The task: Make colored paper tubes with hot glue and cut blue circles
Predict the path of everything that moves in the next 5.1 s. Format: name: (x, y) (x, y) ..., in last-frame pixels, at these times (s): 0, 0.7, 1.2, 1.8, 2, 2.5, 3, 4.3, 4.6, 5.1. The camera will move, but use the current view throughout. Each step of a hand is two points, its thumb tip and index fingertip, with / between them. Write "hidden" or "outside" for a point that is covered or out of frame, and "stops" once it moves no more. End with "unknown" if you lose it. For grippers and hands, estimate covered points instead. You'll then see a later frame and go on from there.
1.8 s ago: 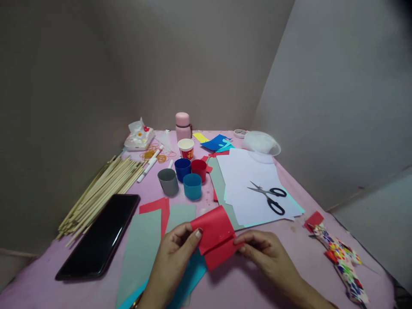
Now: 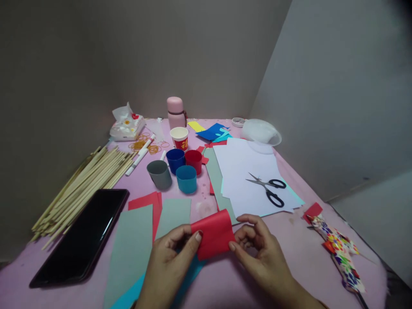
red paper piece rolled into a tube: (213, 234) (212, 234) (212, 234) (213, 234) (213, 232) (214, 228) (217, 229) (220, 219) (202, 203) (198, 197)
left hand: (204, 233)/(208, 233) (205, 230)/(207, 233) (206, 230)/(207, 235) (205, 230)/(210, 234) (206, 230)/(210, 233) (213, 237)/(209, 226) (214, 239)/(210, 228) (181, 236)/(180, 219) (184, 245)/(183, 217) (129, 251)/(128, 228)
right hand: (232, 242)/(237, 222) (229, 241)/(231, 221) (228, 240)/(230, 221) (227, 240)/(231, 221) (227, 239)/(230, 220) (224, 240)/(225, 231) (230, 234)/(231, 248) (240, 229)/(237, 235) (212, 208)/(210, 216) (215, 223)/(210, 224)

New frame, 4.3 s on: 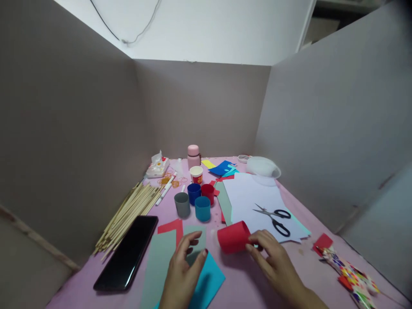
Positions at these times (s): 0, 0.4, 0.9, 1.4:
red paper piece rolled into a tube: (234, 238) (219, 225) (216, 221) (216, 221)
light blue paper sheet: (207, 280) (207, 280) (207, 280) (196, 291)
gray-green paper sheet: (160, 264) (160, 264) (160, 264) (176, 259)
left hand: (205, 248)/(203, 236) (207, 258)/(205, 237) (165, 263)/(162, 247) (178, 252)/(171, 235)
right hand: (249, 245)/(248, 252) (227, 228)/(225, 236) (229, 241)/(226, 242) (221, 285)/(218, 283)

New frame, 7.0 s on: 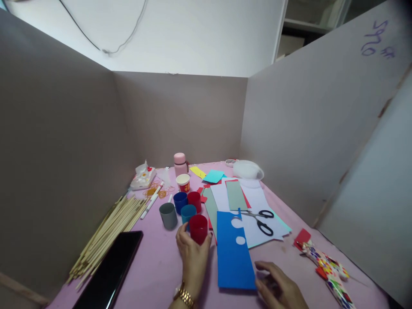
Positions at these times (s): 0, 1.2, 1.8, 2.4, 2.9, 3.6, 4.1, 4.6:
red paper piece rolled into a tube: (198, 229) (205, 281) (204, 281) (204, 280) (168, 255) stops
dark blue sheet with round cutouts: hidden (211, 257) (211, 256) (211, 255) (212, 265) (219, 256) (216, 264) (213, 272)
left hand: (206, 231)/(188, 222) (206, 295)/(197, 267) (206, 301)/(194, 266) (209, 289)/(192, 262) (178, 260)/(164, 246) unknown

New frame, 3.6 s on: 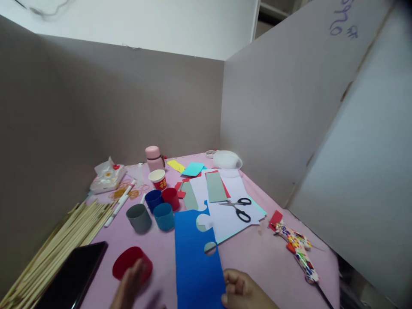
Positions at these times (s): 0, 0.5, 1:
dark blue sheet with round cutouts: (196, 257) (193, 266) (190, 275)
right hand: (215, 300)/(220, 294) (240, 220)/(236, 218) (240, 218)/(236, 211)

